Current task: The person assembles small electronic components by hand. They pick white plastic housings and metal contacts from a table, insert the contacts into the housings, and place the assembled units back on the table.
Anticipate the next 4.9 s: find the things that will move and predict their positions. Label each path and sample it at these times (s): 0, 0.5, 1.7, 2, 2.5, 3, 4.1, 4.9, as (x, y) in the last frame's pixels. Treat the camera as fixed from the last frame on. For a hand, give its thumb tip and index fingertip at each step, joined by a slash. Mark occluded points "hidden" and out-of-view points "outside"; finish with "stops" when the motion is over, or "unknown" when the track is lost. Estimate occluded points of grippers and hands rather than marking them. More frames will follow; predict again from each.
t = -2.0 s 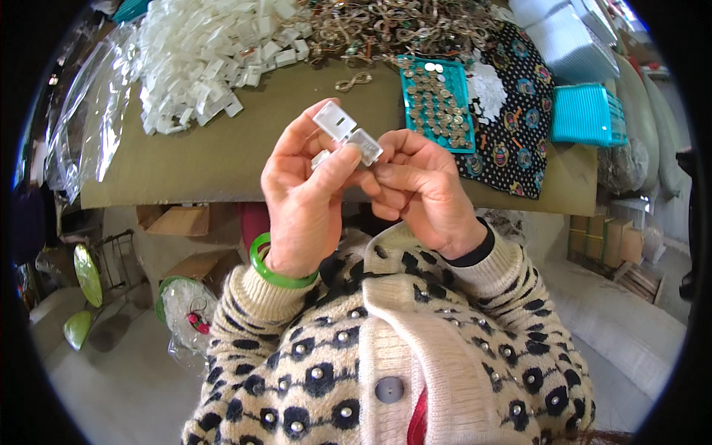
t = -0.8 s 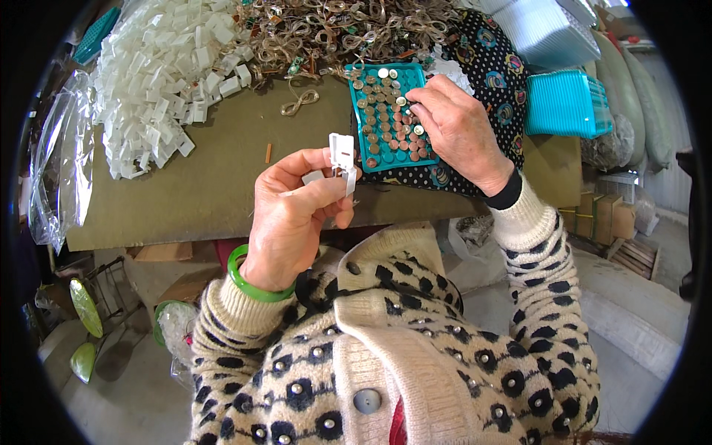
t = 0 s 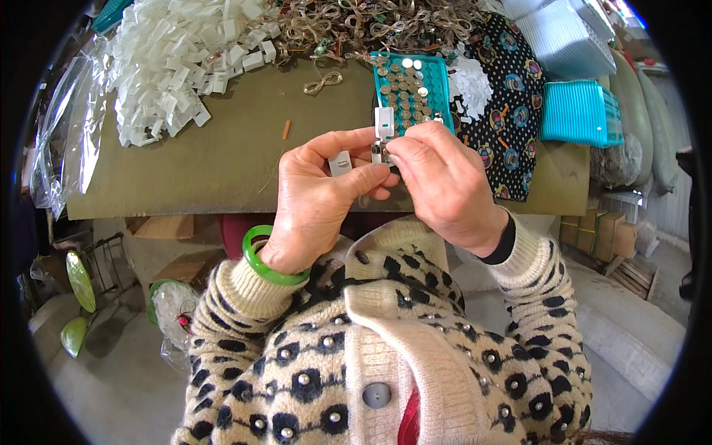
white hinged plastic housing: (383, 136) (384, 141) (357, 125) (366, 132) (368, 137) (379, 142) (378, 178) (371, 162)
closed white plastic housing: (339, 164) (341, 170) (318, 157) (325, 162) (324, 164) (340, 167) hidden (341, 161)
left hand: (383, 168)/(379, 135) (382, 176)/(380, 143) (339, 146)/(351, 120) (345, 153)/(358, 126) (349, 157)/(357, 134) (365, 170)/(364, 147) (355, 164)/(361, 177) (349, 160)/(362, 139)
right hand: (405, 155)/(400, 145) (394, 163)/(397, 152) (402, 144)/(406, 141) (386, 141)/(388, 127) (375, 154)/(378, 144) (385, 150)/(375, 105) (358, 182)/(368, 156) (471, 116)/(472, 111)

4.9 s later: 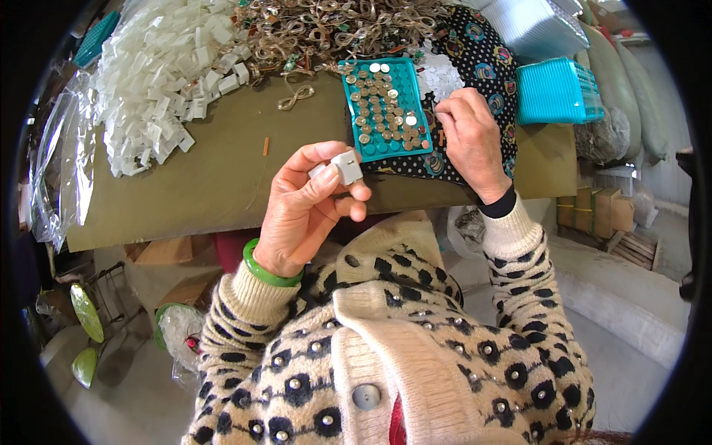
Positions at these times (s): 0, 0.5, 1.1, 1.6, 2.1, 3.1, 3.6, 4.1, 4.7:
white hinged plastic housing: (347, 168) (355, 171) (355, 176) (356, 179) (358, 181) (300, 193) (259, 164) (274, 178) (300, 204)
coiled wire with small circuit board: (296, 97) (296, 97) (296, 97) (296, 97) (296, 97) (284, 75) (328, 104) (317, 141) (318, 161)
left hand: (326, 169)/(336, 148) (334, 171)/(349, 149) (338, 172)/(350, 156) (340, 174)/(351, 161) (342, 173)/(354, 166) (300, 172)/(303, 163) (289, 139)/(287, 109) (309, 152)/(313, 141) (296, 162)/(306, 168)
right hand: (445, 111)/(445, 106) (385, 159)/(381, 156) (377, 169)/(367, 166) (379, 172)/(368, 175) (380, 174)/(375, 171) (296, 68)/(292, 68) (369, 65)/(343, 66) (337, 145)/(313, 124) (345, 157)/(337, 157)

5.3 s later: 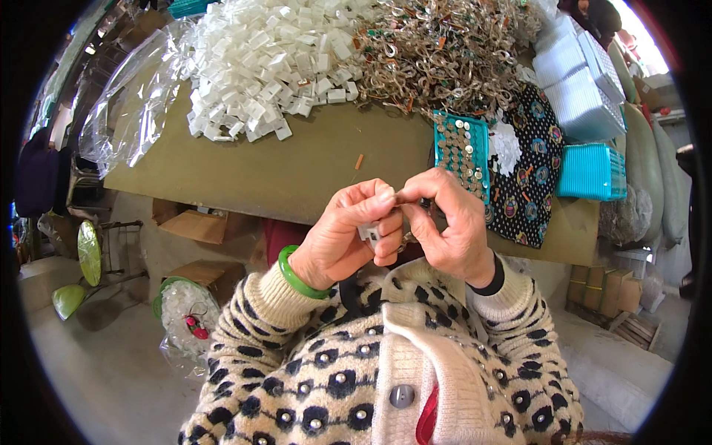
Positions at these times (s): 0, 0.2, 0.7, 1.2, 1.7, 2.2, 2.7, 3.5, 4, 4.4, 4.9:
coiled wire with small circuit board: (400, 205) (393, 196) (405, 187) (399, 143) (423, 163) (411, 171) (419, 178) (410, 189) (444, 214) (436, 191) hidden
white hinged plastic housing: hidden hidden hidden (359, 113) (392, 160) (392, 155) (399, 162) (400, 170) (405, 162) (398, 164) (396, 166)
left hand: (381, 186)/(387, 205) (367, 170)/(358, 165) (299, 112)/(292, 105) (339, 130)/(338, 121) (385, 178)/(390, 164) (383, 174)/(391, 150) (392, 188)/(391, 162) (403, 199)/(392, 177) (404, 182)/(395, 166) (393, 174)/(396, 166) (392, 182)/(395, 164)
right hand: (414, 200)/(416, 195) (403, 203)/(403, 196) (411, 194)/(409, 187) (396, 94)/(387, 94) (409, 118)/(407, 112) (419, 176)/(419, 169) (427, 184)/(430, 181) (418, 200)/(422, 194) (428, 192)/(429, 191) (422, 190)/(425, 182) (417, 196)/(406, 181)

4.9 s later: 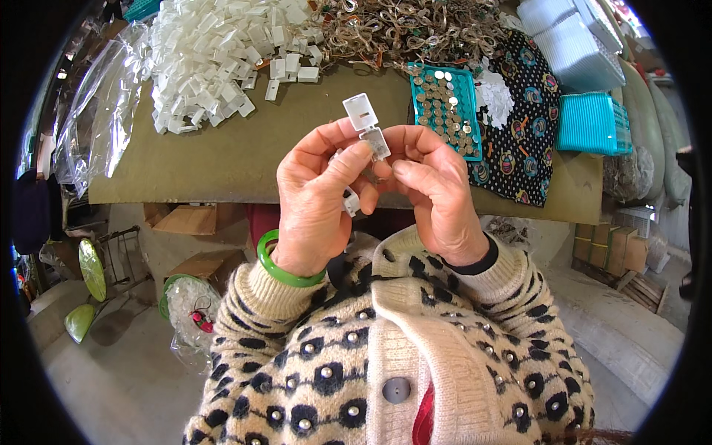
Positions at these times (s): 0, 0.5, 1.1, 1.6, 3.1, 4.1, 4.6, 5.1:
coiled wire with small circuit board: hidden hidden (407, 203) (419, 191) (424, 200) (431, 201) (406, 203) (401, 217)
white hinged plastic housing: (367, 127) (387, 144) (410, 161) (421, 141) (431, 148) (431, 138) (427, 142) (429, 153)
left hand: (362, 146)/(366, 125) (383, 171)/(382, 146) (405, 180)/(410, 161) (415, 163)/(417, 135) (428, 165)/(425, 149) (413, 152)/(422, 135) (411, 156)/(420, 141) (417, 174)/(421, 155)
right hand: (395, 159)/(381, 143) (413, 159)/(409, 146) (467, 119)/(468, 118) (474, 132)/(475, 123) (470, 148)/(467, 143) (451, 148)/(458, 136) (435, 156)/(440, 149) (431, 159)/(423, 138)

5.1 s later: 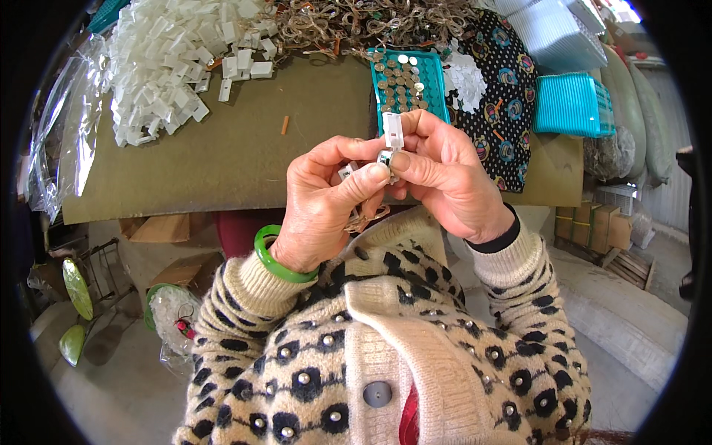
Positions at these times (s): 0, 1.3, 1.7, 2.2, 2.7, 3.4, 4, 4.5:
coiled wire with small circuit board: (365, 217) (332, 181) (380, 208) (373, 198) (357, 212) (362, 211) (361, 210) (358, 196)
white hinged plastic housing: (392, 145) (388, 175) (382, 161) (383, 154) (383, 163) (388, 164) (389, 164) (380, 168)
left hand: (380, 169)/(383, 147) (375, 168)/(373, 171) (370, 162)/(369, 142) (362, 156)/(377, 127) (365, 154)/(378, 133) (370, 154)/(379, 135) (376, 161)/(386, 145) (370, 146)/(387, 142)
right hand: (393, 152)/(385, 128) (367, 183)/(377, 150) (463, 110)/(463, 97) (457, 119)/(457, 119) (402, 156)/(407, 152) (407, 156)/(413, 151) (410, 164)/(412, 162) (401, 155)/(400, 157)

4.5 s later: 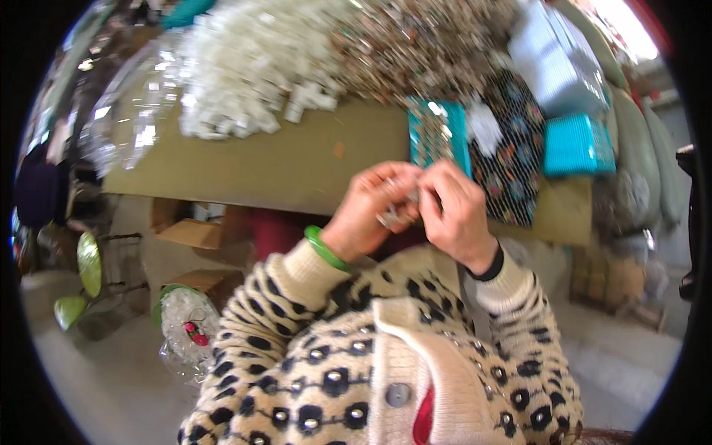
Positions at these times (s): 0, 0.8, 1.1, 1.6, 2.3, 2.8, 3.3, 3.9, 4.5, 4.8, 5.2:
coiled wire with small circuit board: hidden hidden hidden hidden (489, 62) (489, 53) (477, 67) (458, 80) (481, 71) (478, 80) (474, 97)
left hand: (406, 175)/(418, 175) (159, 98)/(156, 97) (158, 109)/(158, 107) (353, 164)/(350, 164) (381, 166)/(383, 167) (382, 153)/(386, 150) (254, 28)/(281, 16) (417, 114)/(439, 91) (404, 120)/(455, 79) unknown
right hand: (429, 185)/(428, 185) (465, 194)/(466, 192) (460, 173)/(465, 181) (478, 81)/(492, 73) (501, 59)/(496, 63) (504, 50)/(499, 50) (503, 54)/(497, 56) (473, 70)/(469, 77) (499, 63)/(492, 64) (503, 72)/(493, 74) (492, 83)/(484, 85)

